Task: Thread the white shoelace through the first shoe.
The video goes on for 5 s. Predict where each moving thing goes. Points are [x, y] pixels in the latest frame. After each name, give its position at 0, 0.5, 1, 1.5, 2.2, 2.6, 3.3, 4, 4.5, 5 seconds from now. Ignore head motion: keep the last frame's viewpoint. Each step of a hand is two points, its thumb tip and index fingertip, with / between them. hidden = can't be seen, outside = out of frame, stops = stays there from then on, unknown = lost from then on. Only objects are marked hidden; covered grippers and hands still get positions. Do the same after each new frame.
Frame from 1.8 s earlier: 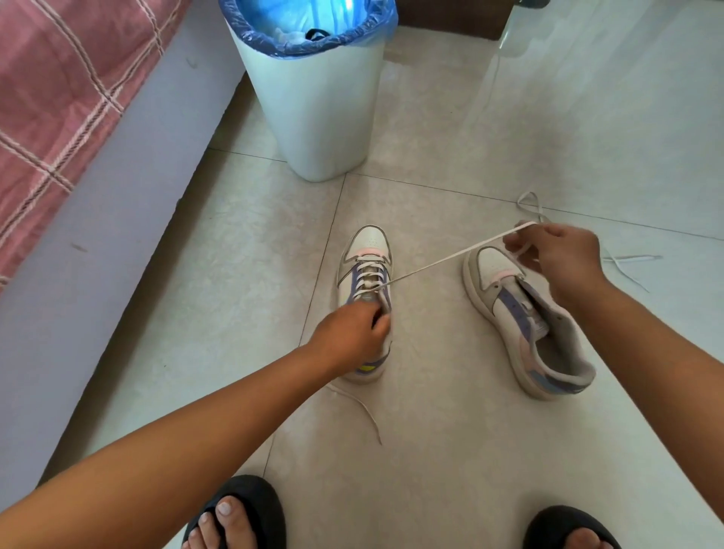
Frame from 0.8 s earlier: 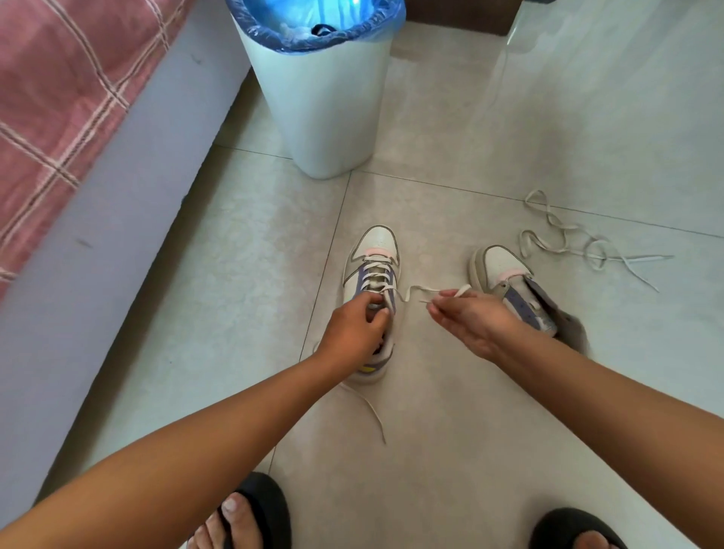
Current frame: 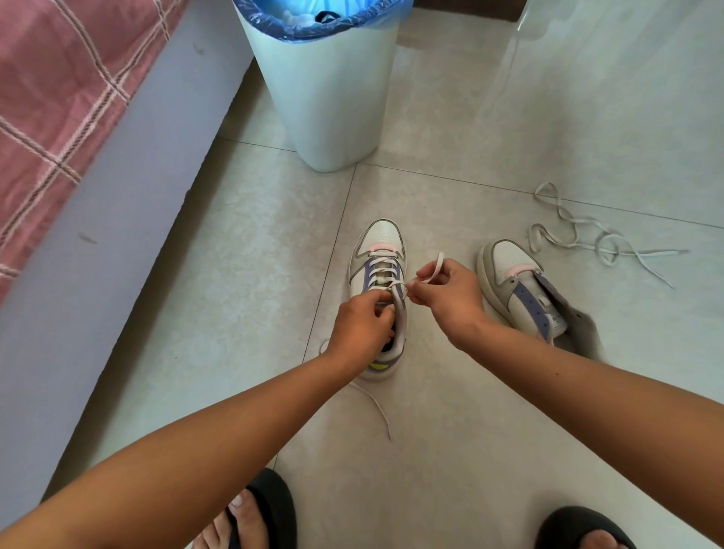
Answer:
white and purple sneaker: [381, 288] [382, 287] [379, 283] [378, 294] [381, 292] [379, 299] [377, 302] [378, 302] [382, 300] [382, 310]
white shoelace: [390, 283] [391, 284] [391, 283] [382, 288] [386, 284] [381, 296] [378, 294] [380, 289] [384, 289] [389, 305]
left hand: [388, 302]/[397, 298] [389, 302]/[397, 304] [388, 297]/[384, 304] [249, 388]/[242, 388] [393, 305]/[382, 310] [364, 379]/[348, 389] [376, 261]/[373, 257] [361, 269]/[359, 273] [374, 263]/[372, 263] [380, 288]/[387, 278]
right hand: [410, 286]/[421, 277] [398, 294]/[413, 281] [385, 319]/[405, 294] [389, 316]/[397, 310] [394, 312]/[415, 281] [391, 318]/[404, 298] [391, 264]/[393, 262] [398, 274]/[402, 277] [403, 270]/[403, 264] [403, 288]/[400, 291]

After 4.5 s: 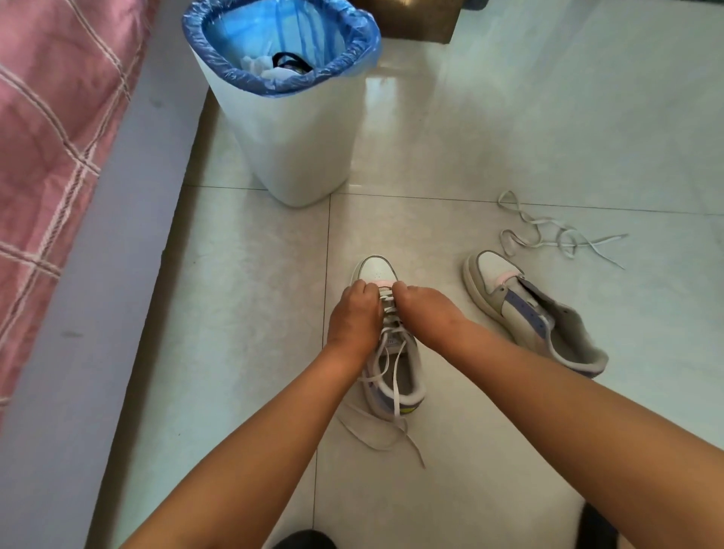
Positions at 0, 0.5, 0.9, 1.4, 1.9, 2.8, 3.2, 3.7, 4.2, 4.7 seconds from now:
white and purple sneaker: [389, 331] [390, 339] [390, 343] [392, 340] [391, 348] [394, 346] [389, 339] [389, 335] [391, 335] [396, 348]
white shoelace: [389, 319] [396, 333] [394, 329] [391, 327] [394, 341] [396, 333] [389, 328] [388, 324] [393, 324] [399, 331]
left hand: [376, 296]/[372, 296] [384, 318]/[387, 306] [373, 316]/[372, 328] [370, 304]/[369, 318] [380, 324]/[376, 323] [385, 320]/[381, 320] [378, 308]/[370, 322] [363, 314]/[370, 324] [349, 304]/[349, 315] [387, 335]/[384, 316]
right hand: [404, 298]/[402, 291] [407, 315]/[403, 317] [409, 306]/[410, 323] [401, 299]/[408, 311] [399, 326]/[399, 336] [402, 315]/[404, 328] [389, 306]/[399, 321] [404, 307]/[408, 314] [406, 300]/[417, 317] [413, 331]/[412, 338]

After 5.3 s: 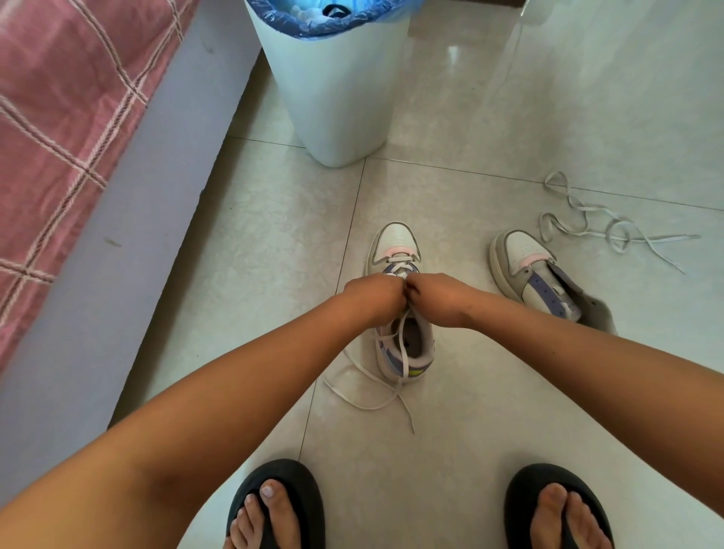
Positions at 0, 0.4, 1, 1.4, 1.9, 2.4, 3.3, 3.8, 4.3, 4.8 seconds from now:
white and purple sneaker: [402, 311] [401, 301] [402, 303] [402, 300] [402, 298] [400, 301] [400, 294] stops
left hand: [399, 295]/[397, 293] [379, 290]/[371, 302] [404, 280]/[400, 297] [378, 286]/[383, 293] [389, 280]/[391, 291] [379, 292]/[387, 301] [385, 323]/[411, 260] [389, 326]/[409, 267] [400, 326]/[413, 266] [400, 327]/[416, 268]
right hand: [409, 290]/[406, 296] [433, 298]/[445, 305] [400, 276]/[410, 291] [428, 284]/[432, 293] [411, 280]/[420, 291] [416, 279]/[417, 288] [398, 319]/[410, 331] [406, 375]/[417, 391] [441, 341]/[433, 372] [433, 471]/[455, 459]

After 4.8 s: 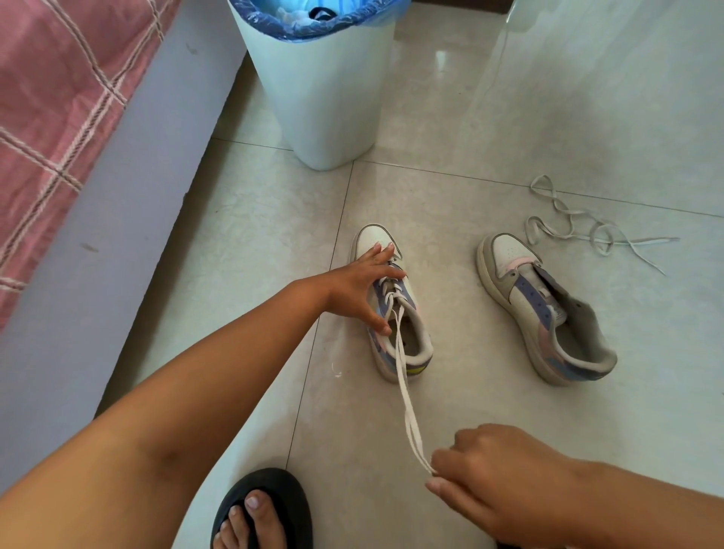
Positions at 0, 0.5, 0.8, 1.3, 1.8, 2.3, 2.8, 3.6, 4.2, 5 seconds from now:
white shoelace: [396, 303] [395, 306] [396, 308] [398, 317] [399, 300] [391, 298] [391, 287] [383, 280] stops
left hand: [387, 331]/[403, 271] [386, 331]/[404, 270] [384, 331]/[404, 270] [375, 329]/[410, 284] [381, 319]/[384, 309] [386, 305]/[384, 302] [377, 197]/[389, 210] [406, 242]/[411, 221] [376, 263]/[395, 256] [313, 245]/[318, 274]
right hand: [420, 478]/[442, 465] [387, 323]/[393, 339] [402, 324]/[395, 334] [418, 325]/[410, 340] [455, 259]/[459, 273] [396, 303]/[402, 313] [406, 302]/[411, 308] [384, 248]/[373, 281] [392, 270]/[389, 262] [402, 271]/[404, 279]

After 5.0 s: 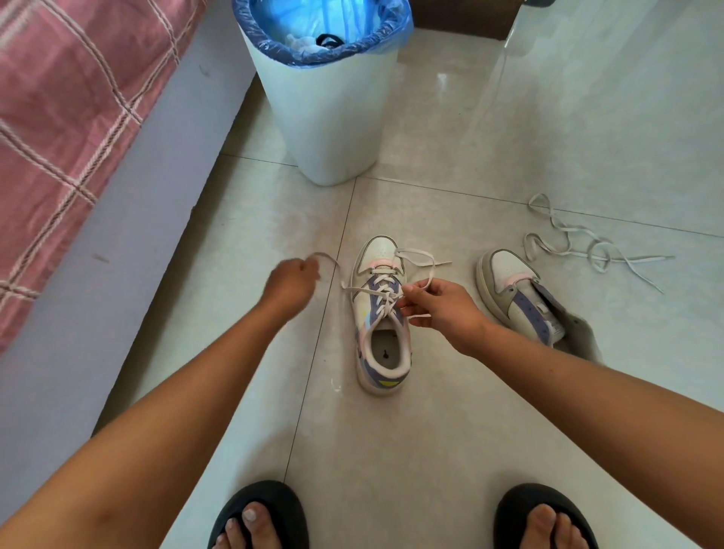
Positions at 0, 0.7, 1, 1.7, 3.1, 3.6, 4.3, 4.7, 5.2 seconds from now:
white and purple sneaker: [381, 312] [386, 313] [390, 312] [390, 321] [397, 318] [394, 316] [389, 318] [388, 322] [392, 311]
white shoelace: [386, 294] [388, 307] [390, 307] [380, 288] [395, 308] [397, 310] [389, 314] [390, 292] [387, 302]
left hand: [316, 258]/[320, 286] [347, 290]/[357, 300] [355, 283]/[363, 294] [386, 266]/[389, 276] [366, 292]/[360, 298] [349, 284]/[348, 295] [327, 271]/[327, 258] [410, 250]/[410, 264] [367, 314]/[377, 318]
right hand: [403, 285]/[405, 293] [430, 285]/[425, 295] [406, 267]/[411, 283] [383, 284]/[381, 307] [421, 308]/[432, 323] [423, 284]/[420, 303] [408, 297]/[420, 303] [384, 289]/[381, 311] [394, 312]/[393, 299]

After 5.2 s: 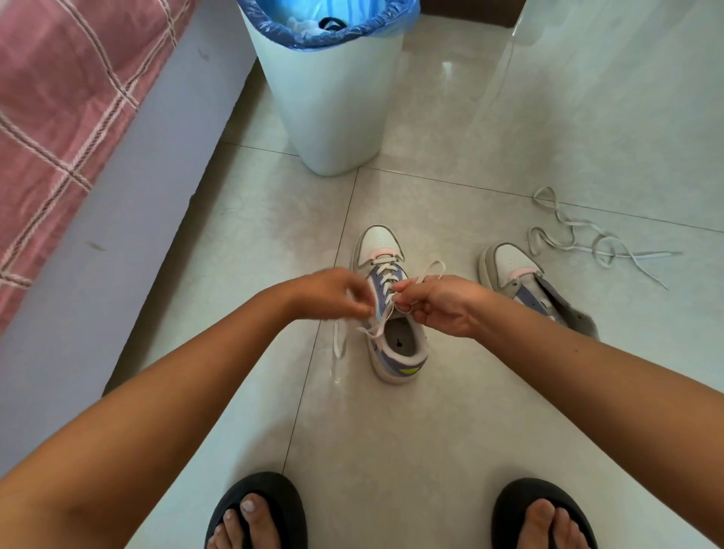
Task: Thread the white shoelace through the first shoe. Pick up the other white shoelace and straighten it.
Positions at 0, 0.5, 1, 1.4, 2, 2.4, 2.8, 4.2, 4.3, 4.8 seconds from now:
white and purple sneaker: [389, 303] [389, 303] [389, 303] [389, 303] [396, 302] [393, 270] [518, 288] [518, 288] [518, 288] hidden
white shoelace: [390, 294] [400, 287] [398, 298] [398, 297] [418, 276] [418, 276] [418, 276] [418, 276] hidden hidden
white and purple sneaker: [534, 295] [534, 295] [534, 295] [534, 295] [534, 295] [534, 295] [552, 320] [698, 305] stops
white shoelace: [587, 237] [587, 237] [587, 237] [587, 237] [587, 237] [587, 237] [587, 237] outside outside outside
left hand: [368, 307]/[378, 311] [396, 281]/[405, 280] [369, 263]/[366, 265] [344, 264]/[342, 264] [398, 320]/[393, 278] [365, 274]/[379, 240] [483, 288]/[489, 245] outside outside outside
right hand: [395, 306]/[395, 292] [400, 279]/[408, 274] [418, 309]/[424, 317] [420, 308]/[425, 320] [418, 336]/[417, 308] [450, 289]/[447, 268] [584, 341]/[577, 333] outside outside outside

